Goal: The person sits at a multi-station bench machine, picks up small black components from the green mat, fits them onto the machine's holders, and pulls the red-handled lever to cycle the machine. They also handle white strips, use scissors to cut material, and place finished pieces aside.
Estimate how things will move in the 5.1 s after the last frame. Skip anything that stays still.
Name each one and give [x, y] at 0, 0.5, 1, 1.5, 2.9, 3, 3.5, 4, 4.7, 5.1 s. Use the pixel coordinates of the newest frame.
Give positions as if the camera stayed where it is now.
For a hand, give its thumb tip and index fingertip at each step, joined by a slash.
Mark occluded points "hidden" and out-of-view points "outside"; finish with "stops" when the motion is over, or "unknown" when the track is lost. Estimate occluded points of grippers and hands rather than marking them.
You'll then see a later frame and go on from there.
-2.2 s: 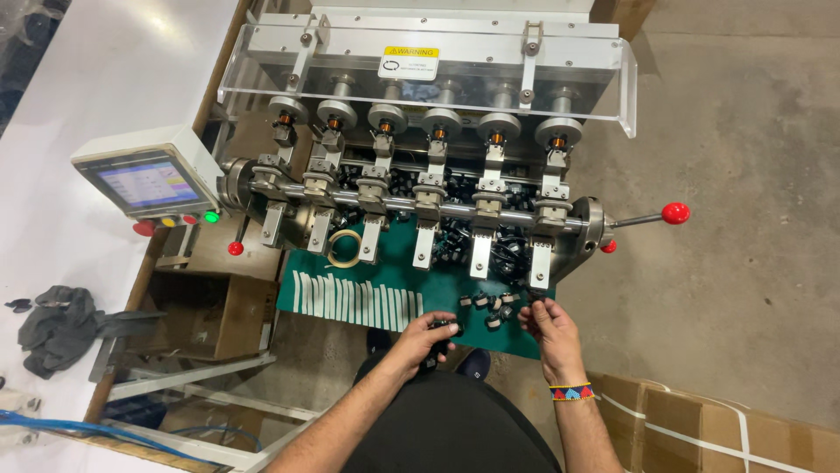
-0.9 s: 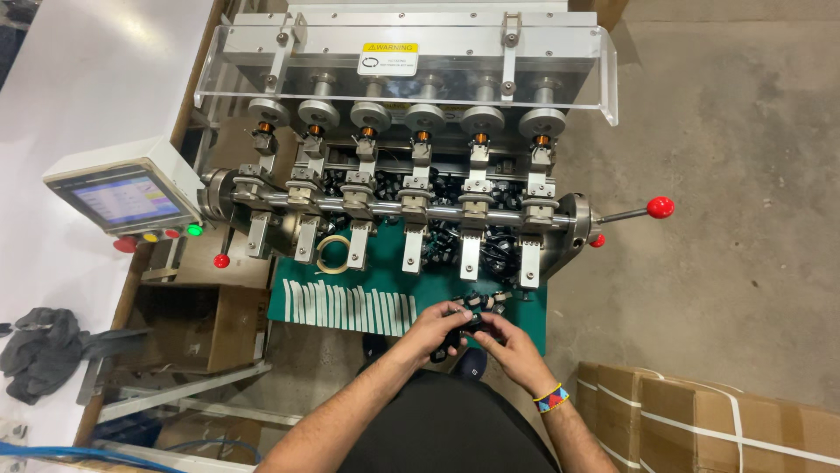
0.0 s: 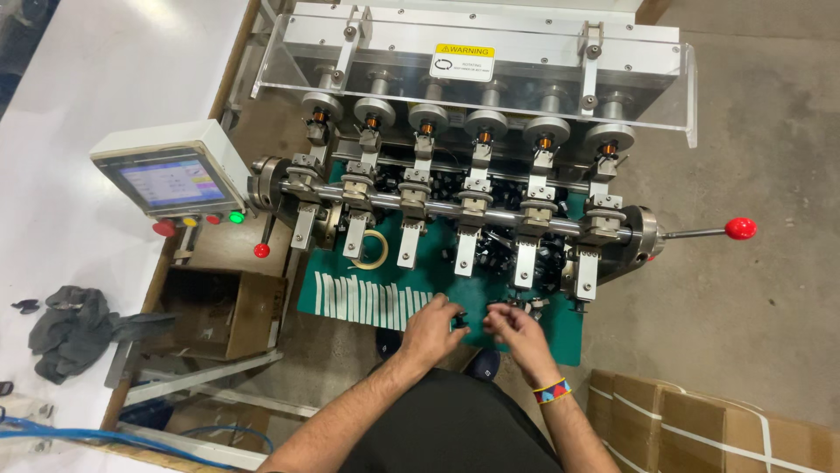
black plastic bobbin: [458, 321] [457, 297] [456, 283] stops
black plastic bobbin: hidden hidden [399, 310] [386, 298] [401, 275] stops
black plastic bobbin: hidden hidden hidden hidden [355, 297] [355, 295] [358, 267] [347, 263] stops
black plastic bobbin: hidden hidden hidden hidden hidden hidden [311, 312] [295, 281] [296, 253] [296, 253]
left hand: [464, 333]/[460, 314] [422, 321]/[434, 325] [410, 321]/[403, 308] [402, 313]/[395, 295] [372, 310]/[380, 291] [370, 310]/[376, 285] [344, 319]/[349, 307] [333, 298]/[335, 275] [319, 349]/[319, 344] [310, 364]/[299, 377]
right hand: [495, 316]/[488, 310] [469, 302]/[462, 298] [472, 292]/[468, 289] [474, 299]/[466, 297] [393, 307]/[387, 305] [387, 307]/[385, 301] [384, 276]/[386, 276] [341, 291]/[337, 294] [327, 284]/[327, 284] [474, 307]/[502, 301]

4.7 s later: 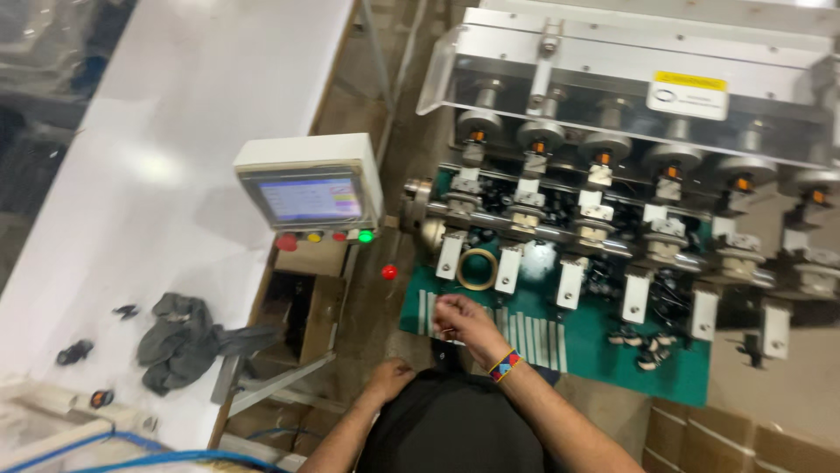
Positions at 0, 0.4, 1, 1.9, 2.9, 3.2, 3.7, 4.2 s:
bunch of taped coils: [646, 347] [646, 347] [627, 339] [632, 330] [622, 334] [619, 333] stops
left hand: [421, 370]/[417, 363] [406, 383]/[394, 396] [452, 376]/[446, 380] [481, 416]/[471, 420] [483, 423]/[471, 431] [480, 424]/[468, 431] [483, 428]/[470, 434] [487, 422]/[473, 431]
right hand: [444, 307]/[439, 305] [600, 341]/[628, 336] [596, 335]/[614, 321] [615, 340]/[625, 328] [612, 349]/[615, 330] [606, 348]/[615, 325] [604, 342]/[606, 324] [609, 348]/[605, 324]

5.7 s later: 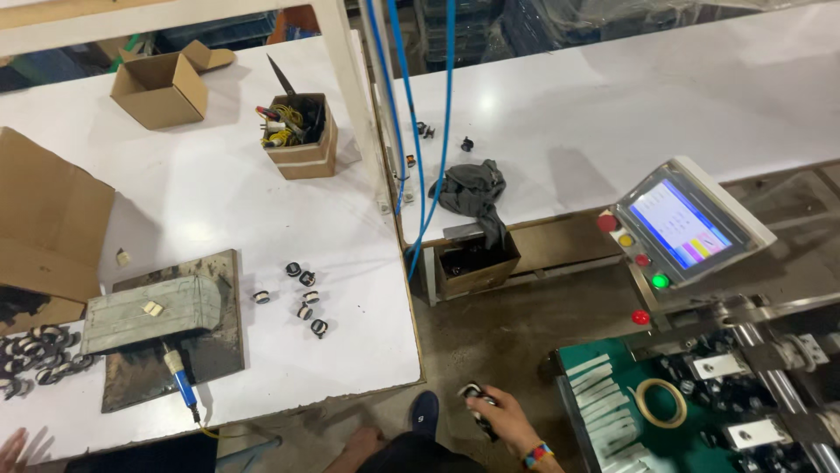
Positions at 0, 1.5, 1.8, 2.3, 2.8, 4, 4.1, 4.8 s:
gray cloth rag: [470, 192] [488, 197] [554, 312] [609, 457] outside outside outside outside
left hand: [403, 439]/[396, 435] [504, 194]/[493, 182] [560, 322]/[556, 312] outside/[642, 457] outside [571, 453]/[556, 432] [550, 443]/[534, 423] [531, 439]/[509, 430]
right hand: [471, 399]/[468, 399] outside [593, 437]/[599, 420] [621, 454]/[605, 437] outside outside outside outside

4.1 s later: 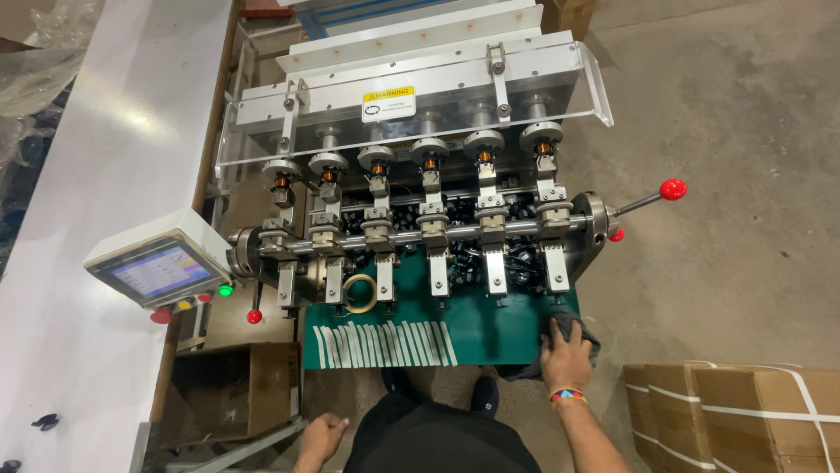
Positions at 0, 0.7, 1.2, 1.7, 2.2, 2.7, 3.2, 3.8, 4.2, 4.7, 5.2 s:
gray cloth rag: [564, 335] [557, 325] [540, 328] [481, 324] [459, 369] [352, 401] [81, 398] [109, 421] stops
masking tape roll: [358, 293] [358, 293] [358, 293] [358, 293] [358, 293] [358, 293] [358, 293] [362, 304] [450, 360] [507, 398] [502, 388]
left hand: [359, 413]/[346, 418] [355, 429]/[347, 447] [354, 436]/[350, 457] [354, 443]/[342, 450] [407, 386]/[404, 371] [313, 389]/[289, 375] [92, 415]/[60, 391] [305, 346]/[298, 332] [443, 367]/[436, 345] [501, 337]/[495, 329] [495, 332]/[490, 315]
right hand: [538, 331]/[545, 311] [532, 320]/[539, 303] [514, 320]/[525, 299] [463, 333]/[451, 316] [452, 353]/[450, 346] [428, 384]/[422, 364] [371, 333]/[368, 319] [357, 321]/[360, 311] [443, 372]/[445, 361] [503, 371]/[492, 387] [490, 359]/[488, 377]

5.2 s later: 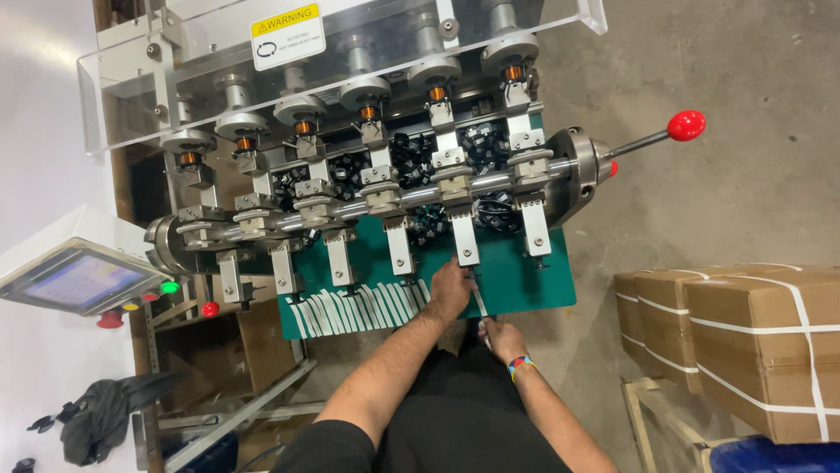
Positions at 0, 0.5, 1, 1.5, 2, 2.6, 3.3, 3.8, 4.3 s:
masking tape roll: [490, 334] [479, 347] [475, 332] [473, 341] [461, 342] [464, 338] [455, 340] [528, 271] [529, 269]
long lever with red knob: [685, 126] [685, 126] [685, 126] [685, 126] [685, 126] [685, 126] [685, 126] [685, 126] [654, 133]
left hand: [478, 281]/[470, 263] [474, 317]/[464, 308] [464, 291]/[455, 264] [459, 290]/[452, 280] [461, 325]/[451, 307] [450, 294]/[439, 271] [441, 275]/[439, 274] [261, 314]/[275, 311] [190, 279]/[209, 282]
right hand: [475, 308]/[475, 324] [462, 336]/[462, 341] [460, 317]/[462, 329] [468, 323]/[458, 335] [443, 340]/[448, 327] [448, 322]/[454, 336] [448, 321]/[452, 342] [503, 296]/[510, 276] [608, 123]/[620, 124]

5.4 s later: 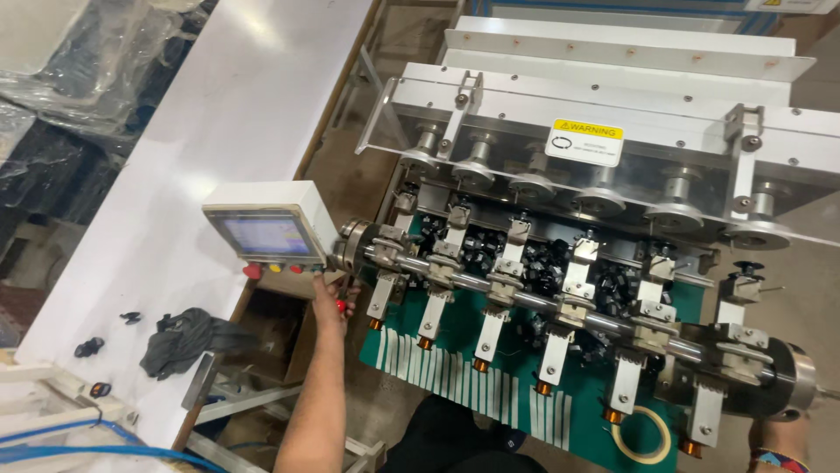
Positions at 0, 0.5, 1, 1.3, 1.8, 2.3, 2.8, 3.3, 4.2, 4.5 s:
masking tape roll: [640, 435] [641, 433] outside outside [521, 453] outside [449, 309] stops
black-handled scissors: hidden hidden hidden hidden hidden hidden hidden hidden [566, 437] [537, 436]
left hand: [313, 263]/[349, 268] [406, 351]/[417, 352] outside/[549, 442] [525, 452]/[517, 435] [530, 378]/[527, 375] [473, 430]/[471, 418] [415, 452]/[406, 467] [400, 373]/[408, 372] [438, 326]/[449, 333] [417, 334]/[428, 342]
right hand: [778, 354]/[764, 355] [631, 452]/[637, 434] outside [522, 472]/outside [525, 427]/[506, 444] outside/[525, 466] [463, 385]/[468, 356] [617, 355]/[628, 339] [556, 442]/[578, 437] [533, 454]/[552, 433]

